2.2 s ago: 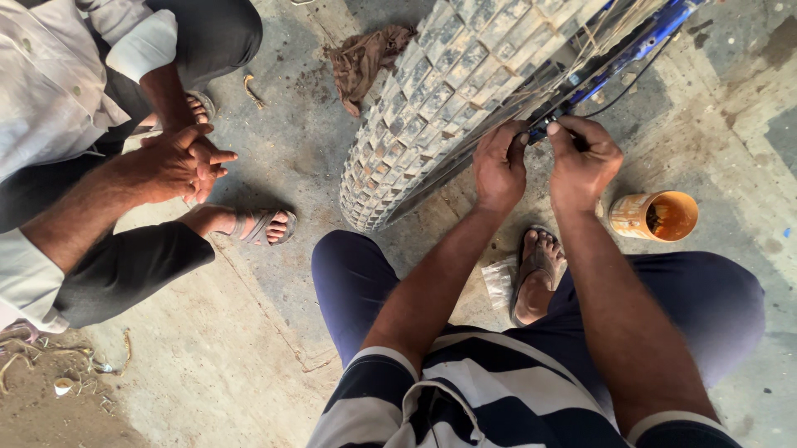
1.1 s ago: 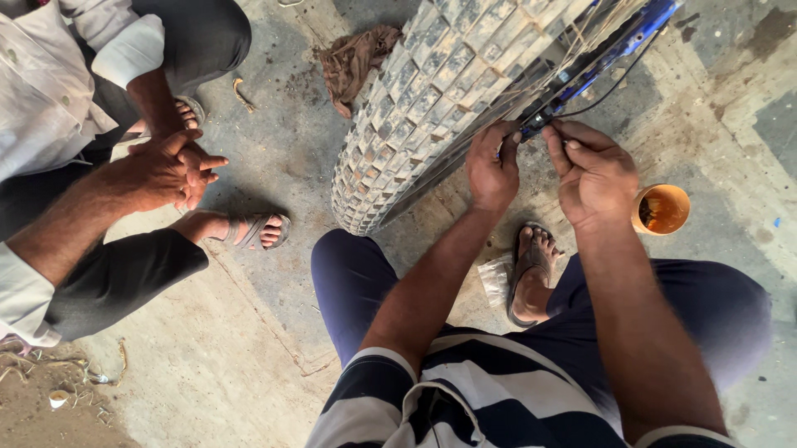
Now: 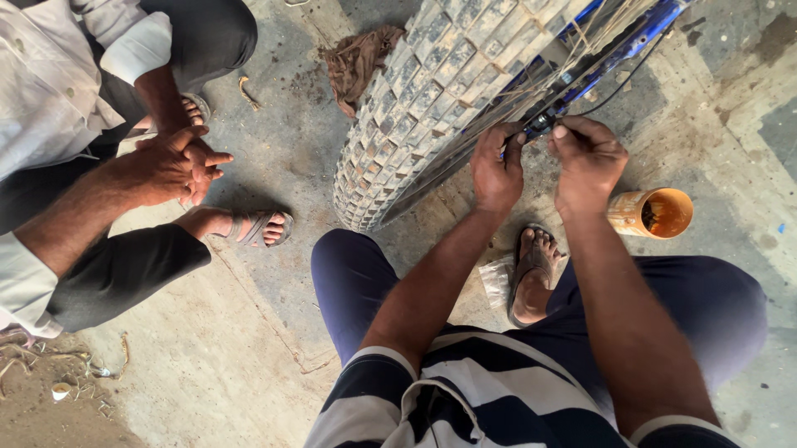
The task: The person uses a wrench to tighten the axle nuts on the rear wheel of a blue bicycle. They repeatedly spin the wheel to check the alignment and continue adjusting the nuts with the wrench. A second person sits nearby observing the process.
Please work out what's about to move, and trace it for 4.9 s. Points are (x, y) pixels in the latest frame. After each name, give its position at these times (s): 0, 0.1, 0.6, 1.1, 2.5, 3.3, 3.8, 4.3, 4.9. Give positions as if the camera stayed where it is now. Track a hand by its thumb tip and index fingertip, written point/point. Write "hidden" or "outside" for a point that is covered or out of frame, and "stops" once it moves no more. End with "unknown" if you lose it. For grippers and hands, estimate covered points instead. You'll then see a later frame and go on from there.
left hand: (519, 134)/(518, 129) (520, 134)/(519, 128) (522, 135)/(522, 129) (523, 136)/(522, 130) (522, 135)/(521, 130) (522, 136)/(521, 129) (524, 137)/(522, 130) (515, 145)/(512, 130) (512, 158)/(506, 138)
right hand: (557, 128)/(563, 120) (552, 128)/(557, 122) (550, 124)/(554, 122) (549, 124)/(556, 119) (563, 133)/(569, 123) (553, 127)/(557, 120) (554, 125)/(561, 123) (560, 126)/(572, 123) (508, 150)/(511, 144)

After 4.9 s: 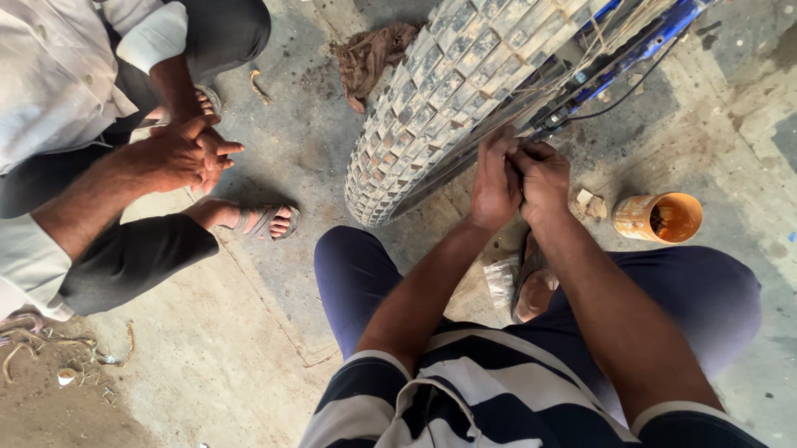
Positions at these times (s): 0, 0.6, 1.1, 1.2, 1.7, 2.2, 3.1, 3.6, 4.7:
left hand: (515, 156)/(510, 136) (501, 162)/(500, 158) (494, 151)/(500, 154) (496, 150)/(503, 151) (489, 162)/(487, 158) (504, 163)/(498, 157) (500, 159)/(499, 145) (499, 149)/(503, 164) (496, 159)/(504, 167)
right hand: (510, 149)/(514, 143) (511, 147)/(547, 138) (508, 149)/(512, 146) (510, 148)/(513, 145) (510, 142)/(502, 139) (505, 145)/(501, 141) (507, 142)/(502, 141) (511, 141)/(503, 139) (571, 119)/(540, 109)

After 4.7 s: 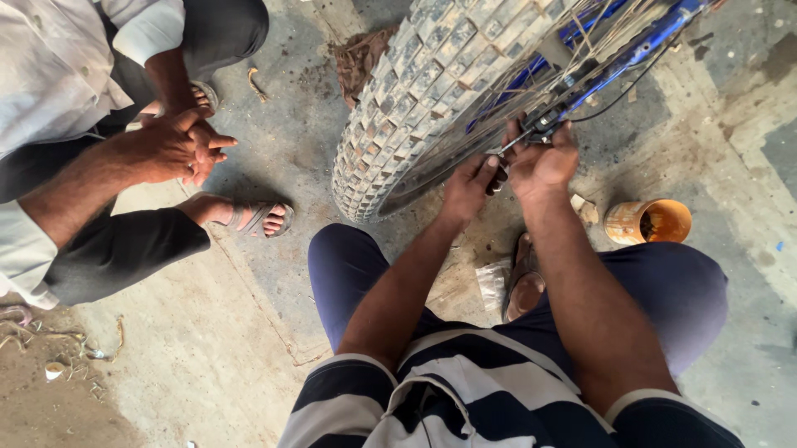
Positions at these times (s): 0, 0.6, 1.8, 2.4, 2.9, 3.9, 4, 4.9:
bicycle rear wheel with knobby tire: (471, 90) (471, 90) (471, 90) (435, 126) (410, 117) (497, 108) stops
small metal hex wrench: (509, 146) (507, 146) hidden (597, 243) (583, 257) (510, 176) (515, 171) (520, 165)
left hand: (493, 160)/(501, 169) (496, 156)/(491, 154) (465, 236)/(455, 225) (433, 230)/(382, 201) (428, 228)/(392, 196) (494, 165)/(498, 185) (497, 167)/(503, 188) (520, 177)/(515, 168)
right hand: (567, 123)/(537, 112) (557, 122)/(540, 110) (614, 128)/(591, 132) (552, 240)/(564, 244) (599, 231)/(603, 218) (523, 174)/(525, 164) (524, 171)/(523, 162) (530, 164)/(531, 159)

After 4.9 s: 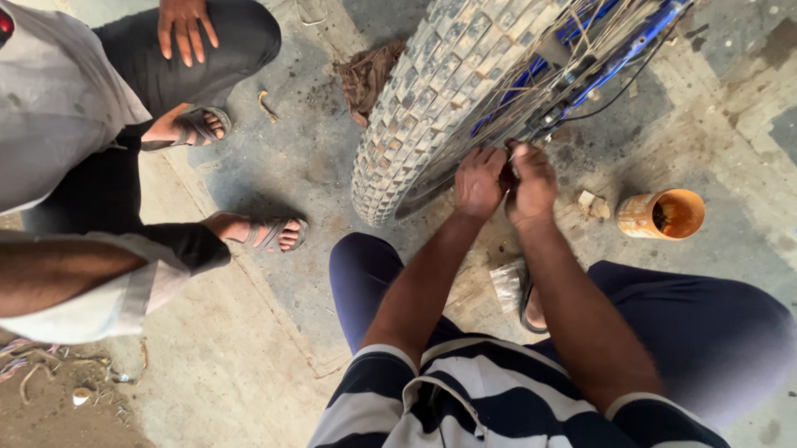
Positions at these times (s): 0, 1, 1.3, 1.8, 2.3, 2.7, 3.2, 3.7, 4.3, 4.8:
left hand: (511, 167)/(506, 158) (484, 144)/(505, 165) (505, 160)/(517, 161) (508, 158)/(520, 155) (535, 155)/(547, 150) (537, 140)/(550, 133) (551, 144)/(547, 127) (537, 143)/(537, 127) (534, 141)/(538, 127) (542, 142)/(542, 130)
right hand: (520, 153)/(521, 149) (513, 145)/(502, 144) (518, 144)/(515, 147) (532, 143)/(542, 134) (532, 129)/(540, 120) (533, 119)/(541, 110) (542, 118)/(547, 111) (526, 114)/(528, 107) (536, 120)/(536, 113) (538, 119)/(535, 112)

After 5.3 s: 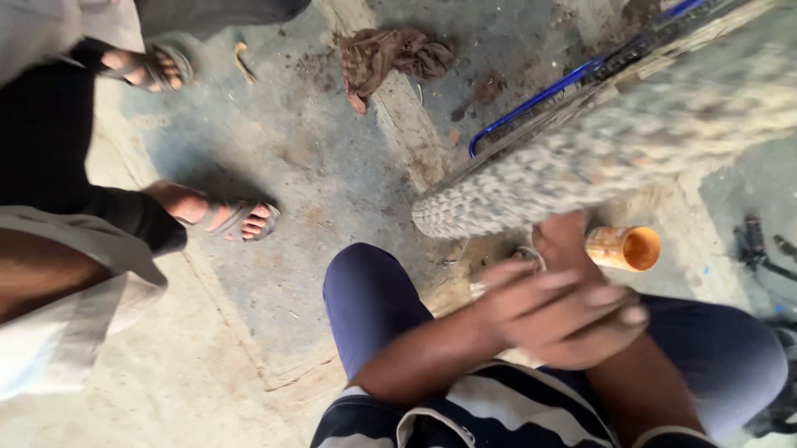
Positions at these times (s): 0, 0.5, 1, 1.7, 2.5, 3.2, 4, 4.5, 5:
bicycle rear wheel with knobby tire: (610, 131) (576, 97) (582, 90) (774, 100) outside outside outside outside outside
small metal hex wrench: hidden (528, 185) (582, 226) (628, 157) (618, 142) (612, 155) (646, 178) (637, 174) (636, 172)
left hand: (609, 260)/(561, 195) (450, 237)/(419, 212) (553, 288)/(552, 262) (744, 173)/(735, 61) outside outside outside outside outside
right hand: (536, 195)/(531, 189) (517, 194)/(510, 200) (570, 223)/(586, 211) (628, 169)/(624, 164) (625, 143)/(622, 140) (626, 153)/(606, 161) (648, 182)/(653, 172) (641, 177)/(639, 169) (641, 175)/(632, 170)

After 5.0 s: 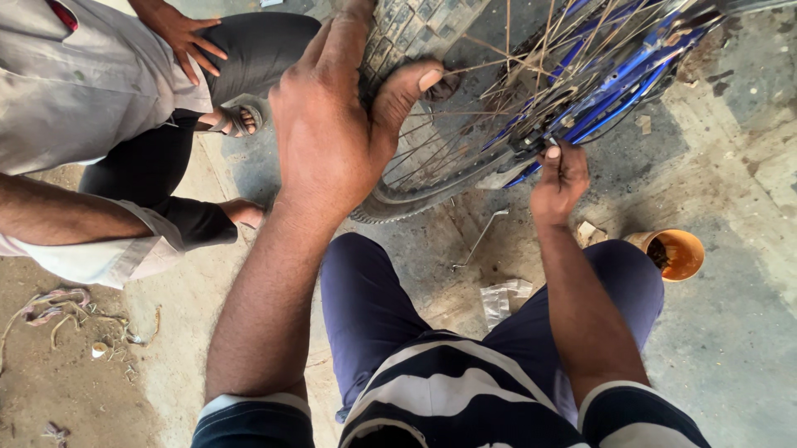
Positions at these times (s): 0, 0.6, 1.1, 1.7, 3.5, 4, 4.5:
bicycle rear wheel with knobby tire: (486, 81) (484, 76) (521, 49) (670, 37) (441, 92) (479, 52) (500, 47)
bicycle crank arm with pedal: hidden hidden outside outside outside (726, 41) (759, 54)
left hand: (438, 79)/outside (437, 65)/outside (441, 61)/outside (497, 86)/outside (374, 125)/(308, 101) (317, 248)/(240, 221) (274, 234)/(258, 213)
right hand: (555, 145)/(550, 142) (549, 145)/(552, 139) (546, 146)/(552, 149) (695, 271)/(688, 280) unknown

